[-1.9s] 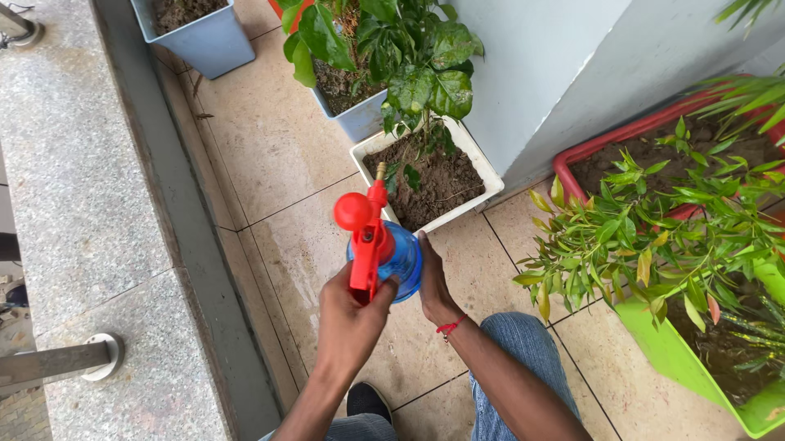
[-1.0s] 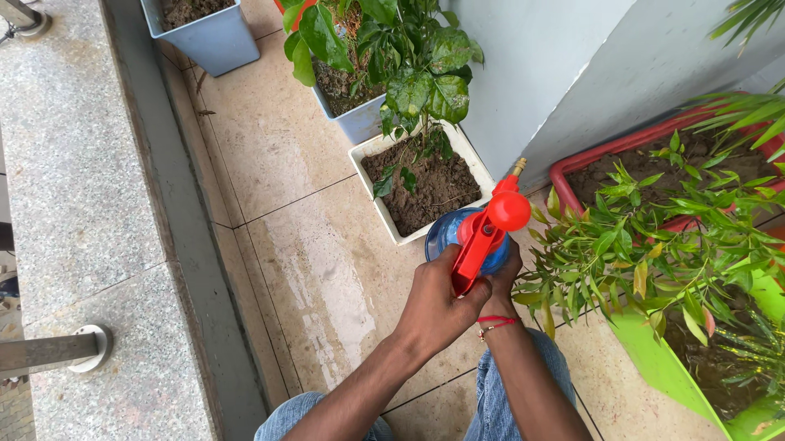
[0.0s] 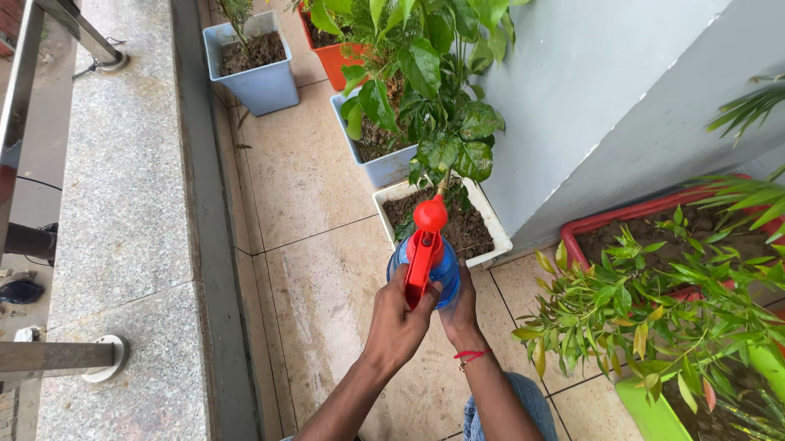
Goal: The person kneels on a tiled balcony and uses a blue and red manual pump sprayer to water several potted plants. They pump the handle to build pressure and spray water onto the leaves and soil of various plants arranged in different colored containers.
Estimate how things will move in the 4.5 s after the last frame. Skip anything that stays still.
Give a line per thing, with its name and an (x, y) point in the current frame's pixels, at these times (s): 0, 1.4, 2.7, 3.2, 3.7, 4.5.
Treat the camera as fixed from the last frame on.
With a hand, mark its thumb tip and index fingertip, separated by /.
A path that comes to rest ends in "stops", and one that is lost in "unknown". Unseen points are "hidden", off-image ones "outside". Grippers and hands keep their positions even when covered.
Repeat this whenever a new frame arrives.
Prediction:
blue and red pump sprayer: (424, 255) (371, 209) (399, 211) (427, 209) (473, 228) (537, 240)
left hand: (435, 287)/(424, 284) (387, 225)/(379, 217) (415, 228)/(386, 183) (443, 233)/(423, 184) (482, 256)/(478, 208) (537, 271)/(534, 217)
right hand: (464, 261)/(438, 253) (384, 177)/(379, 213) (413, 153)/(388, 204) (439, 178)/(424, 208) (500, 205)/(474, 227) (587, 225)/(544, 235)

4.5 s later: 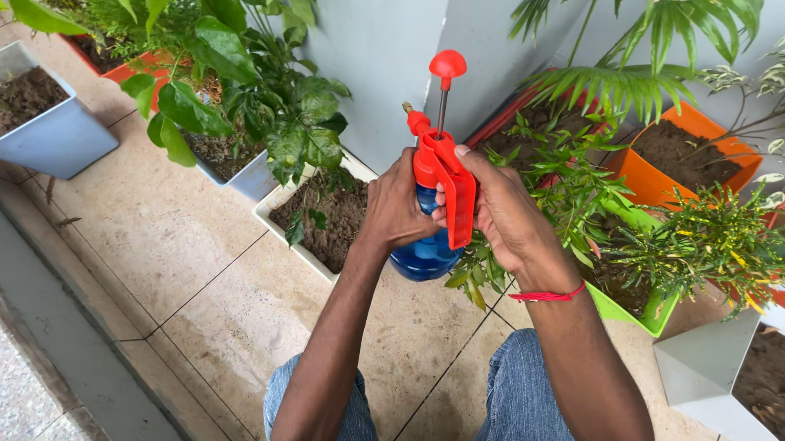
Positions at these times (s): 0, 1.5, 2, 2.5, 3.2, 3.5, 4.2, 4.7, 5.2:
blue and red pump sprayer: (433, 184) (481, 149) outside outside outside outside outside outside outside
left hand: (445, 211)/(421, 164) (479, 174)/(469, 132) (755, 73)/outside outside outside outside outside outside outside
right hand: (467, 151)/(437, 177) (523, 126)/(485, 151) outside unknown

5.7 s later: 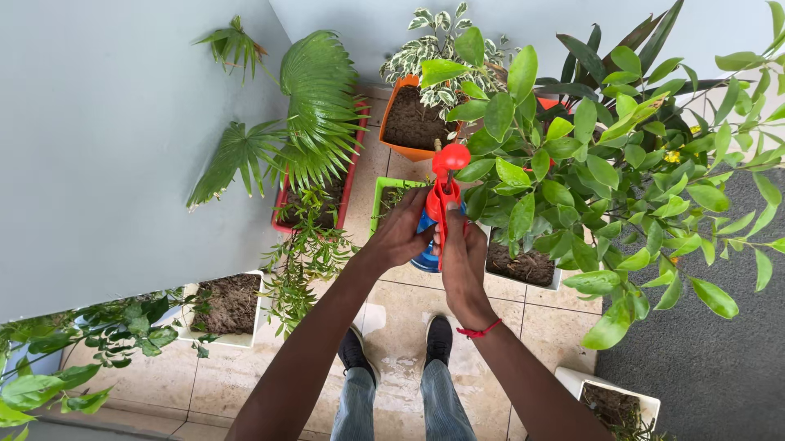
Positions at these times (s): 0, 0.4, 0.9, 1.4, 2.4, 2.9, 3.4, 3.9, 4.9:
blue and red pump sprayer: (440, 211) (459, 264) (506, 293) (478, 336) (473, 320) (498, 290) (485, 300) (453, 306) (304, 389)
left hand: (432, 230)/(433, 186) (442, 284)/(449, 230) (486, 322)/(501, 257) (470, 359)/(470, 302) (470, 338)/(466, 296) (490, 308)/(491, 268) (485, 311)/(486, 280) (453, 324)/(438, 287) (313, 408)/(289, 375)
right hand: (454, 203)/(437, 228) (465, 285)/(446, 290) (524, 338)/(497, 323) (487, 361)/(470, 365) (486, 325)/(473, 344) (515, 296)/(494, 309) (502, 293)/(485, 303) (460, 310)/(456, 334) (299, 403)/(317, 420)

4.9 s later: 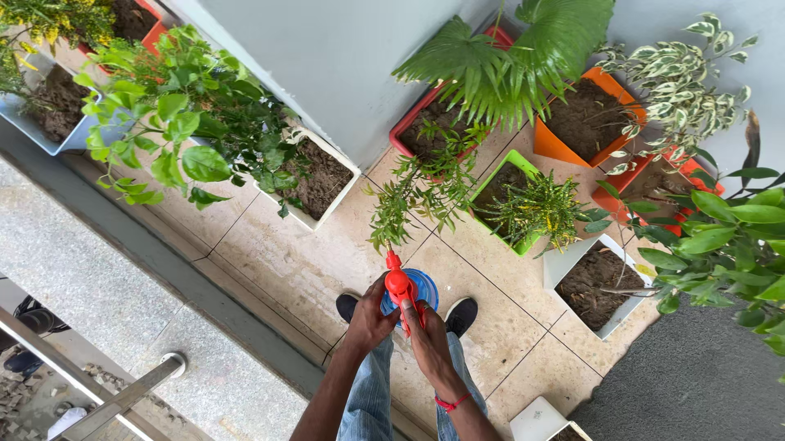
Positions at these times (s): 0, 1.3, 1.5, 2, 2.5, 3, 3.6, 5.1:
blue and red pump sprayer: (406, 292) (221, 231) (207, 226) (174, 225) (157, 202) (164, 174) (138, 126) (125, 112)
left hand: (399, 311)/(393, 272) (237, 249)/(212, 222) (223, 245)/(197, 215) (193, 240)/(173, 209) (177, 216)/(161, 194) (180, 187)/(169, 173) (154, 139)/(132, 123) (144, 122)/(120, 110)
right hand: (407, 301)/(405, 324) (201, 241)/(219, 261) (179, 238)/(201, 258) (155, 225)/(174, 252) (129, 203)/(147, 225) (139, 175)/(155, 191) (127, 118)/(138, 137) (117, 104)/(138, 124)

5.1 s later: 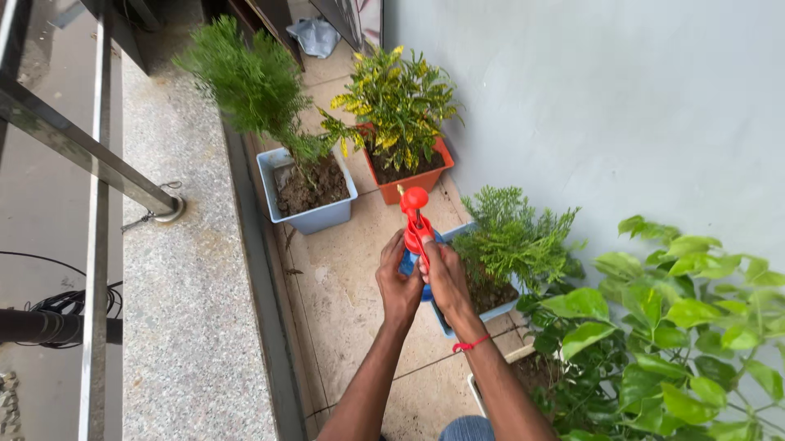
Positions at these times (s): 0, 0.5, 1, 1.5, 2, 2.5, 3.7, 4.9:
blue and red pump sprayer: (417, 243) (415, 198) (378, 185) (363, 169) (351, 169) (313, 151) (292, 162) (303, 169)
left hand: (421, 261)/(407, 233) (416, 213)/(408, 185) (377, 194)/(381, 170) (369, 191)/(359, 155) (361, 196)/(338, 160) (328, 182)/(307, 149) (313, 191)/(289, 162) (315, 203)/(301, 177)
right hand: (427, 236)/(423, 266) (417, 190)/(407, 217) (378, 152)/(365, 181) (368, 144)/(355, 163) (351, 154)/(347, 150) (307, 129)/(295, 143) (285, 137)/(277, 158) (289, 139)/(284, 158)

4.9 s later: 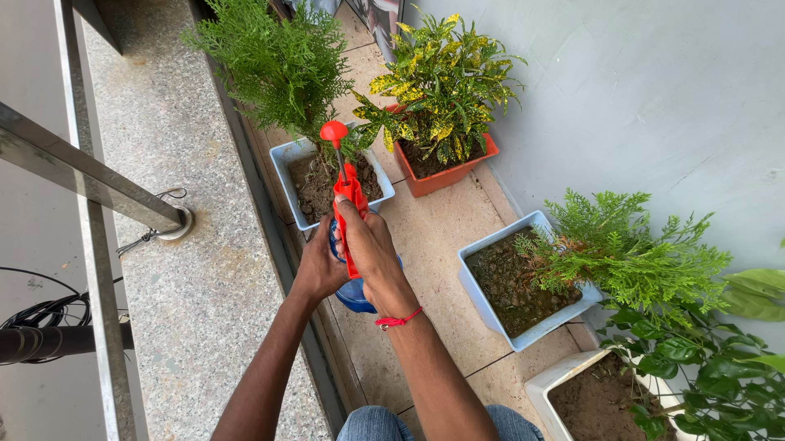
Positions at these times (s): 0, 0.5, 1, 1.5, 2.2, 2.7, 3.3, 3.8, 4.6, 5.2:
blue and red pump sprayer: (350, 223) (352, 221) (352, 222) (337, 214) (322, 216) (323, 231) (321, 239) (336, 227) (411, 208) (487, 205)
left hand: (362, 259)/(337, 221) (362, 259)/(341, 224) (361, 255)/(339, 220) (339, 247)/(319, 207) (328, 245)/(309, 212) (312, 241)/(309, 219) (312, 247)/(312, 224) (344, 294)/(299, 234) (410, 345)/(404, 330) (470, 410)/(461, 391)
right hand: (342, 198)/(332, 220) (342, 197)/(333, 224) (338, 202)/(332, 222) (329, 203)/(325, 231) (316, 215)/(302, 234) (295, 227)/(295, 255) (290, 234)/(289, 262) (314, 213)/(306, 243) (416, 181)/(401, 201) (509, 178)/(490, 192)

